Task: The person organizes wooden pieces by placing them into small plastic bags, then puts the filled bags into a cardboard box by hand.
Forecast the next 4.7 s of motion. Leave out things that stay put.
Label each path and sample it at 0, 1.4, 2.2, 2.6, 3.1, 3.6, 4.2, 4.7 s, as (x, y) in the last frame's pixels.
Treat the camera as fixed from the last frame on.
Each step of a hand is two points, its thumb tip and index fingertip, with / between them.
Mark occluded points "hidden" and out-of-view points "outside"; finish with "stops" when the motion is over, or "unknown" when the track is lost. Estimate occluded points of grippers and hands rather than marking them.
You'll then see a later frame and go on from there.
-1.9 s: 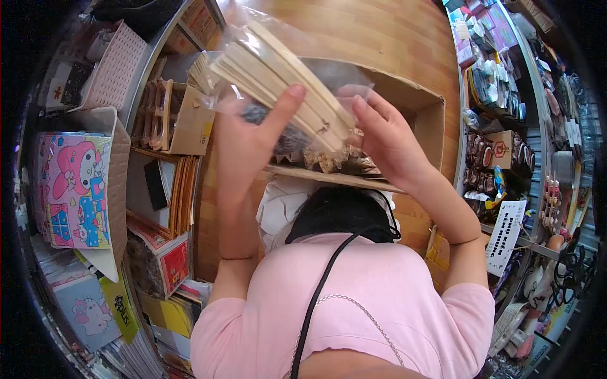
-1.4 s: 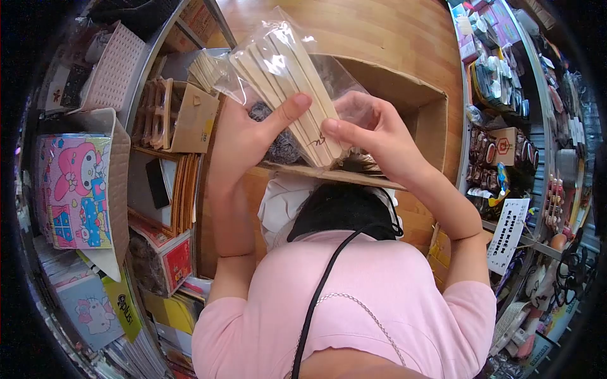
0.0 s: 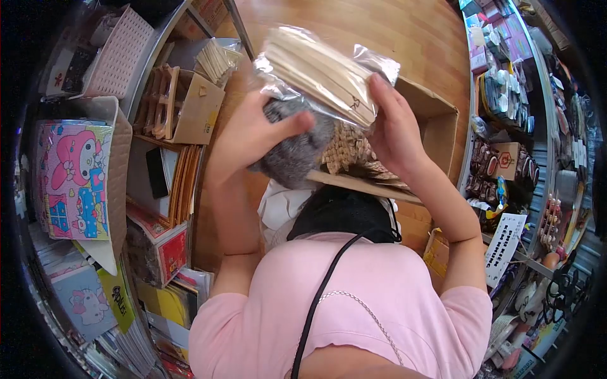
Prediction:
gray cleaning cloth: (296, 144) (359, 49) (369, 37) (420, 60) (437, 85) (444, 100) (442, 96) (440, 102)
clear bag of flat wooden sticks: (321, 76) (350, 76) (362, 83) (349, 66) (379, 75) (392, 93) (400, 94) (388, 96)
left hand: (316, 119)/(299, 100) (373, 82)/(381, 58) (373, 51)/(382, 25) (420, 105)/(420, 70) (433, 107)/(423, 66) (441, 115)/(436, 74) (444, 103)/(433, 65) (436, 109)/(432, 75)
right hand: (379, 75)/(351, 73) (419, 106)/(381, 93) (397, 103)/(359, 82) (411, 99)/(372, 88) (406, 103)/(370, 94) (415, 114)/(376, 114) (420, 113)/(382, 127) (412, 110)/(377, 111)

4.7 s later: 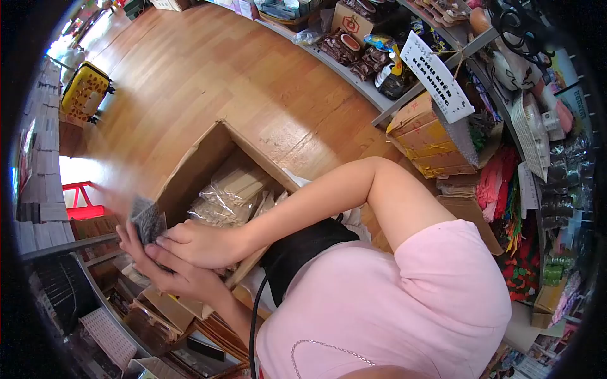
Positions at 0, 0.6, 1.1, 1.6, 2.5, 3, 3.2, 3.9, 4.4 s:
gray cleaning cloth: (146, 222) (135, 233) (119, 282) (121, 322) (154, 307) (134, 257) (109, 272) (114, 257) (102, 268)
clear bag of flat wooden sticks: (145, 258) (146, 251) (145, 263) (127, 265) (144, 235) (128, 263) (149, 280) (143, 267) (151, 277)
left hand: (142, 248)/(126, 226) (139, 257)/(122, 235) (106, 300)/(95, 290) (123, 316)/(110, 319) (163, 317)/(148, 298) (149, 248)/(113, 238) (112, 273)/(92, 265) (136, 261)/(113, 259) (115, 266)/(92, 260)
right hand: (154, 245)/(162, 255) (151, 243)/(164, 254) (149, 257)/(145, 268) (134, 214)/(130, 208) (155, 209)/(143, 210) (149, 232)/(144, 236) (155, 271)/(140, 254) (149, 261)/(135, 249) (165, 289)/(151, 265)

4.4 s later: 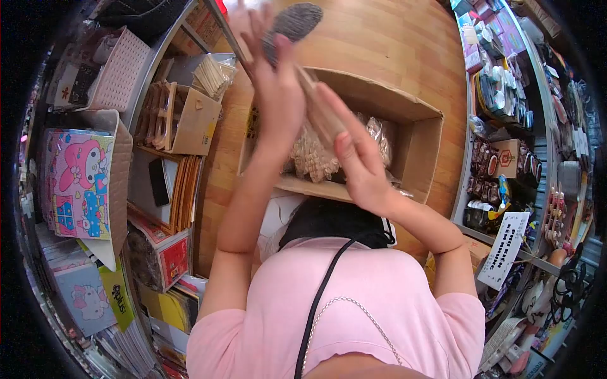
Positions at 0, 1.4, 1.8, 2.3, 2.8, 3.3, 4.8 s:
gray cleaning cloth: (291, 28) (349, 67) (314, 33) (199, 116) (203, 138) (235, 85) (459, 85)
clear bag of flat wooden sticks: (318, 104) (309, 57) (330, 85) (285, 73) (255, 90) (206, 73) (212, 76)
left hand: (315, 51)/(288, 12) (365, 92)/(368, 50) (315, 31)/(312, 4) (211, 60)/(226, 47) (210, 82)/(225, 86) (205, 83)/(218, 77) (351, 109)/(345, 101)
right hand: (333, 132)/(320, 97) (372, 93)/(349, 78) (368, 96)/(340, 73) (363, 78)/(326, 66) (318, 91)/(307, 79) (326, 82)/(316, 77) (496, 106)/(485, 68)

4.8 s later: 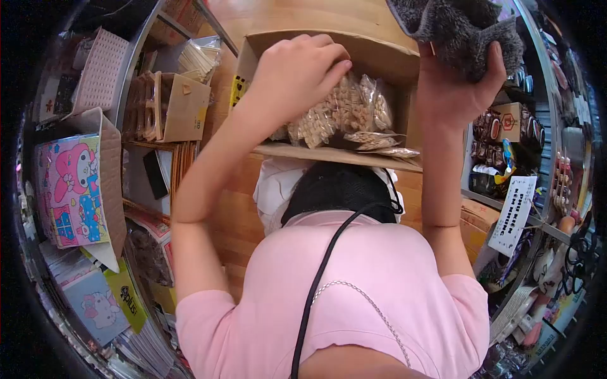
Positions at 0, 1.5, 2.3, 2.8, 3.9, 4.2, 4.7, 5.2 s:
gray cleaning cloth: (459, 33) (485, 62) (394, 106) (381, 109) (354, 109) (349, 116) (365, 63) (213, 67)
clear bag of flat wooden sticks: hidden (356, 36) (326, 41) (311, 61) (268, 92) (268, 96) (228, 72) (247, 32)
left hand: (345, 66)/(337, 59) outside (283, 35)/(280, 17) (275, 75)/(275, 48) (229, 88)/(236, 82) (234, 95)/(237, 85) (185, 87)/(205, 74) (198, 85)/(231, 52)
right hand: (502, 52)/(484, 18) (481, 83)/(497, 76) (396, 67)/(383, 65) (375, 74)/(366, 72) (327, 86)/(335, 91) (335, 77)/(337, 88) (381, 33)/(377, 32) (233, 85)/(202, 66)

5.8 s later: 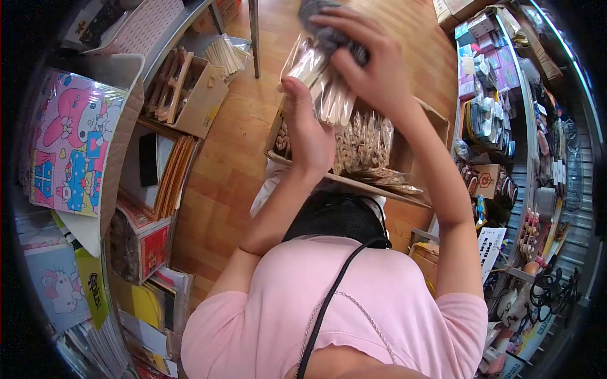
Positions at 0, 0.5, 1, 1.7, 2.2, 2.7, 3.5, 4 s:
gray cleaning cloth: (329, 30) (319, 17) (312, 14) outside (343, 8) (288, 37) (363, 7) outside
clear bag of flat wooden sticks: (321, 76) (308, 68) (305, 67) (280, 40) (286, 42) (293, 44) (301, 47) (301, 51)
left hand: (278, 78)/(313, 60) (259, 73)/(286, 54) (257, 66)/(287, 47) (218, 62)/(246, 49) (237, 57)/(269, 41) (244, 61)/(270, 60) (238, 70)/(273, 50) (247, 70)/(278, 61)
right hand: (344, 50)/(326, 22) (330, 36)/(311, 2) (325, 32)/(308, 6) (355, 19)/outside (359, 31)/(336, 2) (330, 65)/(293, 42) (378, 23)/outside (357, 35)/(337, 0)

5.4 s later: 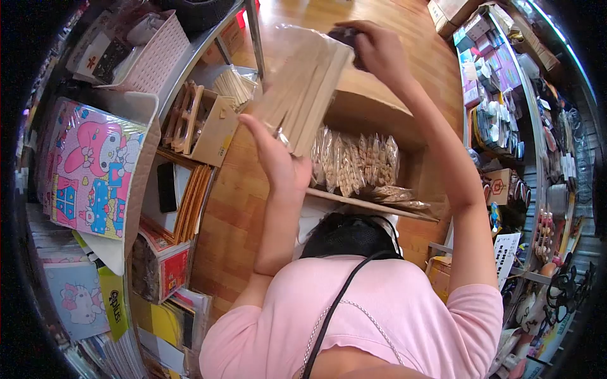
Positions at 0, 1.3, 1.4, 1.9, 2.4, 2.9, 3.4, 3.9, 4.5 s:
gray cleaning cloth: (349, 44) (385, 103) (390, 103) (396, 113) (439, 58) (310, 90) (298, 87) (297, 71) (339, 36)
clear bag of flat wooden sticks: (302, 90) (314, 90) (318, 96) (321, 114) (308, 85) (320, 65) (314, 67) (287, 72) (292, 86)
left hand: (239, 113)/(273, 89) (260, 91)/(258, 94) (257, 92)/(256, 93) (248, 95)/(261, 93) (250, 84)/(283, 69) (264, 90)/(306, 71) (269, 98)/(300, 78) (277, 98)/(307, 80) (322, 133)/(300, 73)
right hand: (359, 35)/(342, 28) (405, 63)/(368, 60) (410, 60)/(369, 61) (366, 109)/(364, 88) (452, 48)/(446, 33) (317, 121)/(293, 95) (314, 114)/(288, 85) (307, 99)/(300, 57) (343, 30)/(333, 16)

